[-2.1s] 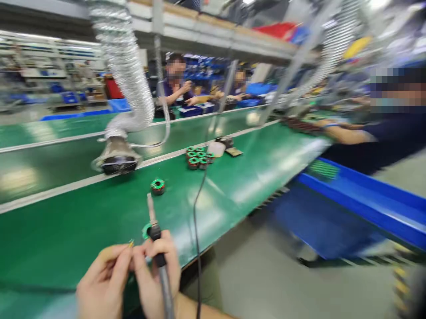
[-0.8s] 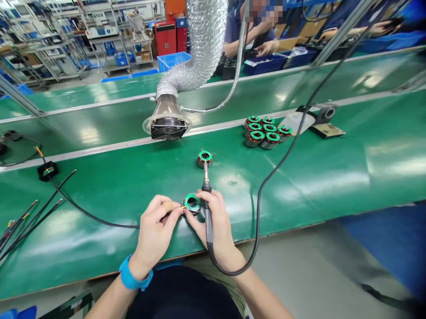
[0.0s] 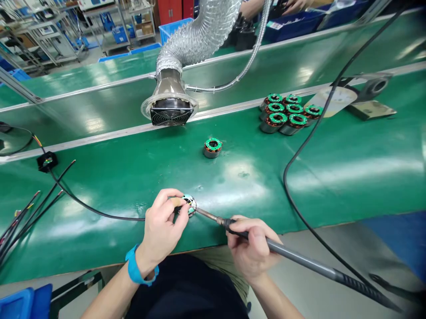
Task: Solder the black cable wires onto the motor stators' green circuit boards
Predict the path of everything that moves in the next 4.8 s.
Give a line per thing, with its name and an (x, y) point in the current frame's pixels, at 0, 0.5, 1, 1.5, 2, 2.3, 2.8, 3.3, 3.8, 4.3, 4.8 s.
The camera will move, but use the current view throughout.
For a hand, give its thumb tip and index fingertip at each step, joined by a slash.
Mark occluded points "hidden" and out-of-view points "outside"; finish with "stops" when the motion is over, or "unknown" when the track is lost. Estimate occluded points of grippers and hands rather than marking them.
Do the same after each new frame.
soldering iron: (270, 244) (266, 238) (273, 243) (267, 235) (270, 232) (274, 229) (275, 231) (266, 243) (271, 249) (260, 257) (258, 260)
green-topped motor stator: (188, 206) (188, 206) (189, 205) (189, 205) (189, 204) (190, 205) (191, 205) (191, 204) (188, 210) (186, 213) (187, 215)
black cable with connector box: (87, 206) (88, 206) (91, 204) (92, 201) (93, 198) (94, 197) (94, 196) (95, 197) (96, 199) stops
left hand: (185, 205)/(188, 208) (185, 205)/(187, 208) (185, 205)/(186, 207) (186, 203)/(187, 208) (186, 202)/(187, 209) (186, 202)/(187, 210) (187, 201)/(188, 206) (181, 206)/(189, 202) (184, 207)/(185, 214) (181, 210)/(185, 220) (182, 212)/(185, 221)
right hand: (250, 224)/(229, 229) (248, 218)/(228, 224) (256, 224)/(235, 225) (246, 216)/(226, 220) (246, 212)/(228, 223) (253, 211)/(234, 218) (255, 212)/(236, 219) (244, 224)/(224, 228) (252, 231)/(232, 233) (235, 238)/(221, 243) (236, 238)/(220, 241)

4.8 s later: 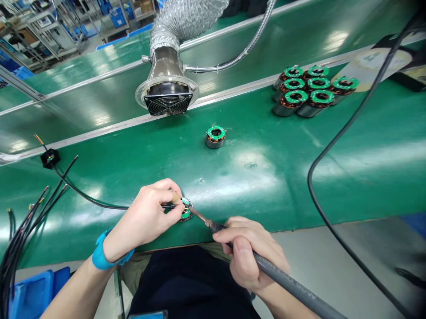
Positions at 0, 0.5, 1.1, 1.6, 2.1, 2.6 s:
soldering iron: (258, 261) (265, 264) (261, 264) (263, 260) (277, 252) (269, 220)
black cable with connector box: (88, 198) (88, 198) (89, 197) (93, 196) (94, 196) (77, 204)
right hand: (235, 236)/(217, 240) (244, 238)/(224, 244) (236, 240)/(219, 242) (241, 237)/(223, 243) (257, 230)/(234, 237) (248, 195)/(233, 190)

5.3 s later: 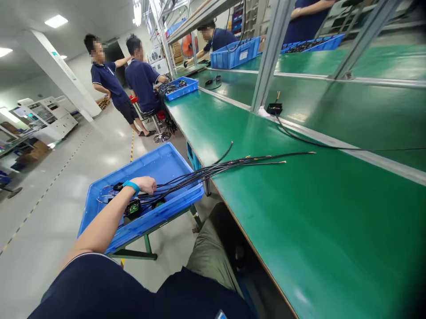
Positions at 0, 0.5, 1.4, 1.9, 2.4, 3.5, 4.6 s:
black cable with connector box: (193, 174) (226, 181) outside outside outside outside outside

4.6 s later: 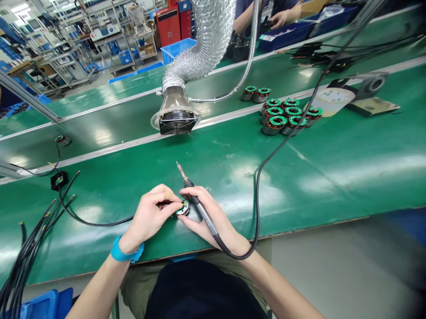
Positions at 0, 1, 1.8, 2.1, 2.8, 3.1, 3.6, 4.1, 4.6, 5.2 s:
soldering iron: (202, 211) (251, 220) (254, 222) (253, 220) (249, 214) (247, 206) (251, 210) (245, 211) (244, 212) (252, 213)
green-topped motor stator: (182, 206) (181, 204) (181, 203) (182, 203) (183, 200) stops
black cable with connector box: (99, 224) (102, 224) (104, 223) (105, 222) (107, 218) stops
right hand: (183, 211)/(182, 193) (230, 206)/(217, 215) (237, 207)/(223, 215) (236, 206)/(222, 214) (229, 200)/(218, 211) (228, 194)/(218, 206) (233, 196)/(221, 206) (225, 199)/(214, 208) (226, 199)/(214, 209) (233, 199)/(221, 208)

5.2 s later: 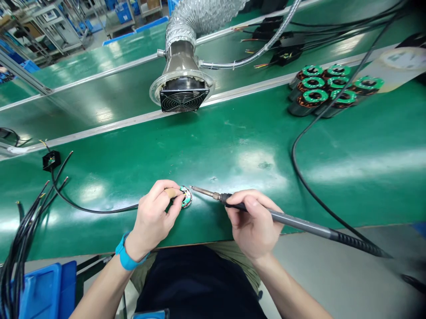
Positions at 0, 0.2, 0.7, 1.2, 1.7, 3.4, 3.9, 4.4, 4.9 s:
soldering iron: (268, 214) (265, 217) (255, 218) (234, 201) (229, 206) hidden hidden (219, 184) (259, 165)
green-topped motor stator: (185, 198) (186, 201) hidden (229, 307) (176, 233) (18, 52) stops
black cable with connector box: (93, 211) (91, 214) (82, 248) (75, 279) (56, 262) (83, 161) (11, 149) stops
green-topped motor stator: (230, 73) (230, 73) (230, 73) (230, 73) (230, 73) (230, 73) (230, 73) (184, 113) (152, 140)
green-topped motor stator: (246, 74) (246, 74) (246, 74) (246, 74) (246, 74) (246, 74) (246, 74) (192, 124) (155, 159)
left hand: (181, 196)/(183, 196) (180, 196)/(183, 197) (180, 193)/(180, 196) (187, 189)/(174, 171) (168, 176)/(159, 168) (38, 159)/(31, 172) (88, 105)/(80, 105) (109, 102)/(108, 101) (169, 159)/(168, 138)
right hand: (244, 195)/(227, 203) (242, 198)/(224, 205) (239, 197)/(219, 192) (234, 179)/(215, 171) (222, 182)/(205, 174) unknown

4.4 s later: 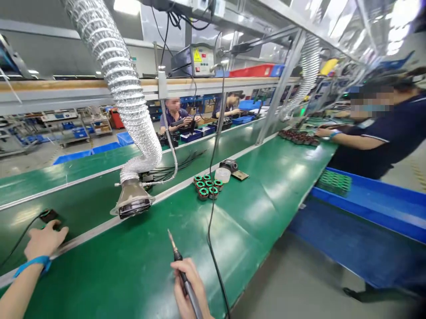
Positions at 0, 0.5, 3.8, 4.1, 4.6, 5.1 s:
soldering iron: (187, 285) (204, 256) (186, 264) (152, 292) (154, 301) (186, 294)
green-topped motor stator: (90, 249) (130, 263) (138, 276) (138, 276) (144, 281) (174, 279)
green-topped motor stator: (91, 261) (131, 283) (142, 298) stops
bunch of black cables with connector boxes: (174, 168) (174, 168) outside outside outside outside
left hand: (79, 223)/(75, 220) (140, 271)/(137, 247) outside outside outside outside
right hand: (182, 275)/(173, 268) (193, 246)/(191, 239) (173, 272)/(172, 256) (137, 291)/(136, 268) (146, 291)/(134, 280) (174, 290)/(168, 273)

